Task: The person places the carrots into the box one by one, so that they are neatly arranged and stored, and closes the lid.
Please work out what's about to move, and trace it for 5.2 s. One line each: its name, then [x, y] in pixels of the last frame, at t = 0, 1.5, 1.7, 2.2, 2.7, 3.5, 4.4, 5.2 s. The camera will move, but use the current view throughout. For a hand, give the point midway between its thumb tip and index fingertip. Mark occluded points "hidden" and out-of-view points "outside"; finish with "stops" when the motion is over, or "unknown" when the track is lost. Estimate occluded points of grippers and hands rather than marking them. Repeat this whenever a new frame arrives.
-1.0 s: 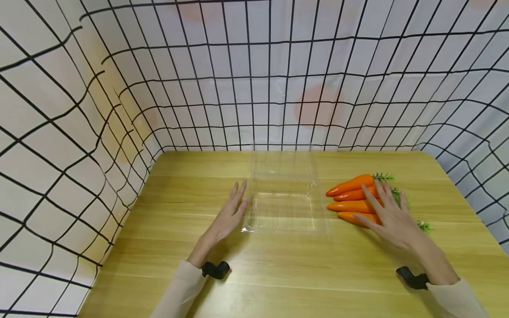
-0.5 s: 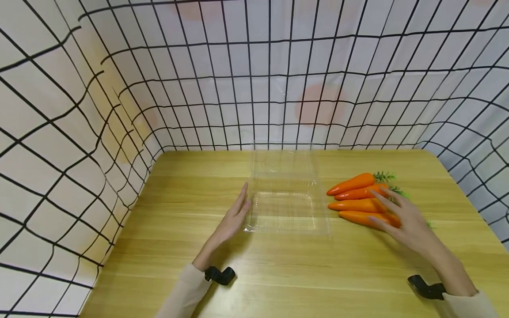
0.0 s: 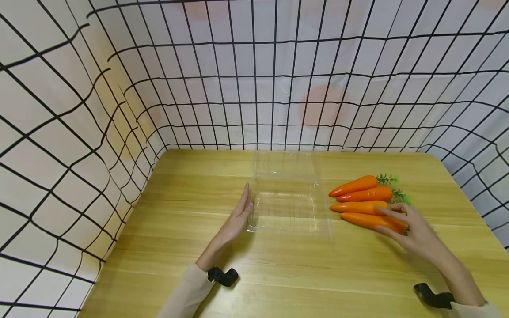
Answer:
light orange toy carrot: [374, 222] [368, 212] [364, 205] [349, 195] [322, 190] [299, 187] [286, 185] [278, 188]
right hand: [376, 219] [377, 217] [372, 210] [355, 199] [332, 192] [308, 187] [294, 185] [286, 186]

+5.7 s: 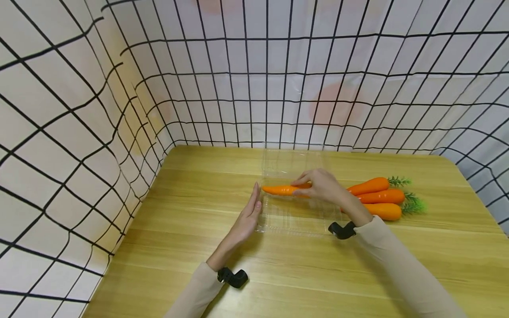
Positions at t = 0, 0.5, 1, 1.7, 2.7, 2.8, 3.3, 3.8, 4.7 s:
light orange toy carrot: [287, 190] [287, 193] [288, 196] [288, 197] stops
right hand: [295, 190] [293, 193] [295, 196] [294, 196] [296, 190] [297, 188] [315, 183] [340, 186] [366, 195]

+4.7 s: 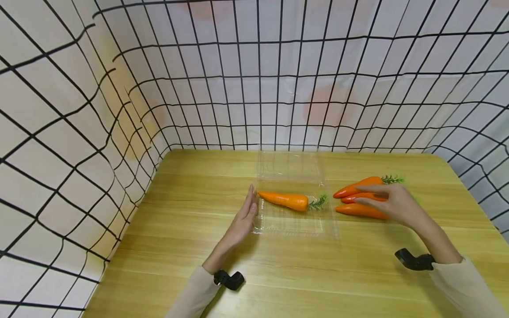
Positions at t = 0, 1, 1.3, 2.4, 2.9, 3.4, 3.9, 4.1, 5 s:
light orange toy carrot: [366, 210] [366, 210] [368, 210] [367, 213] [367, 213] [367, 203] [362, 195] [357, 194] [322, 197]
right hand: [360, 194] [376, 205] [377, 207] [377, 210] [377, 212] [380, 205] [375, 198] [369, 196] [337, 198]

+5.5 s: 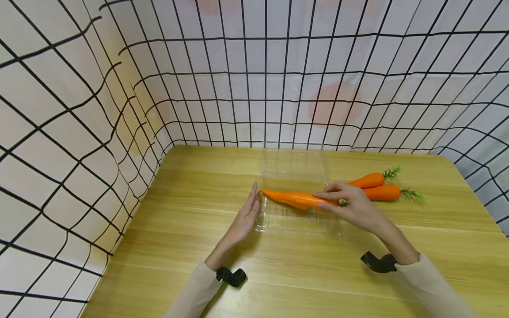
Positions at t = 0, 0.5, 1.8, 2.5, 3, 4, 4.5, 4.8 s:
light orange toy carrot: [309, 201] [298, 206] [293, 205] [288, 207] [287, 206] [290, 209] stops
right hand: [320, 201] [307, 205] [301, 206] [297, 207] [296, 205] [312, 204] [336, 200] [348, 197]

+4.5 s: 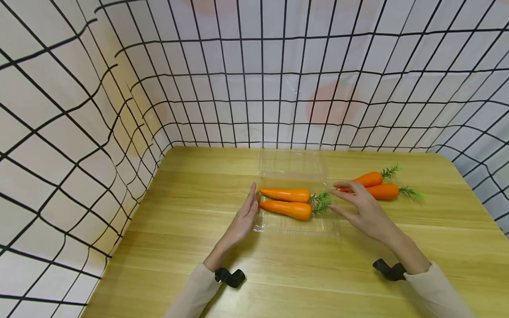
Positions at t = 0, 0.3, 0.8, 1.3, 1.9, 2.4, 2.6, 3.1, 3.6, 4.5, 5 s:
dark orange toy carrot: [376, 193] [376, 193] [376, 193] [376, 193] [376, 193] [372, 198] [372, 200] [373, 202] [375, 202] [348, 195] [322, 204]
right hand: [333, 200] [345, 196] [359, 196] [370, 194] [373, 194] [374, 198] [376, 200] [377, 202] [379, 202] [355, 197] [330, 204]

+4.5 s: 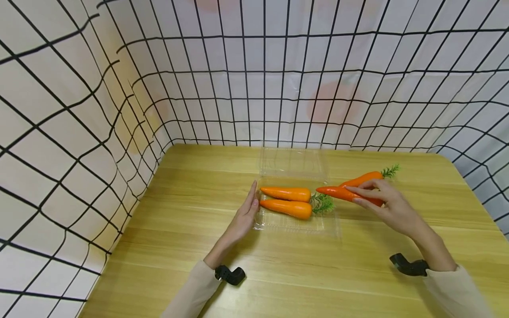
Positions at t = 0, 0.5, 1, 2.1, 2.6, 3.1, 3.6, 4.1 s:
dark orange toy carrot: [349, 194] [323, 203] [309, 207] [293, 214] [289, 218] [286, 220] stops
right hand: [356, 196] [330, 203] [314, 207] [296, 213] [292, 216] [289, 217] [291, 213] [315, 199]

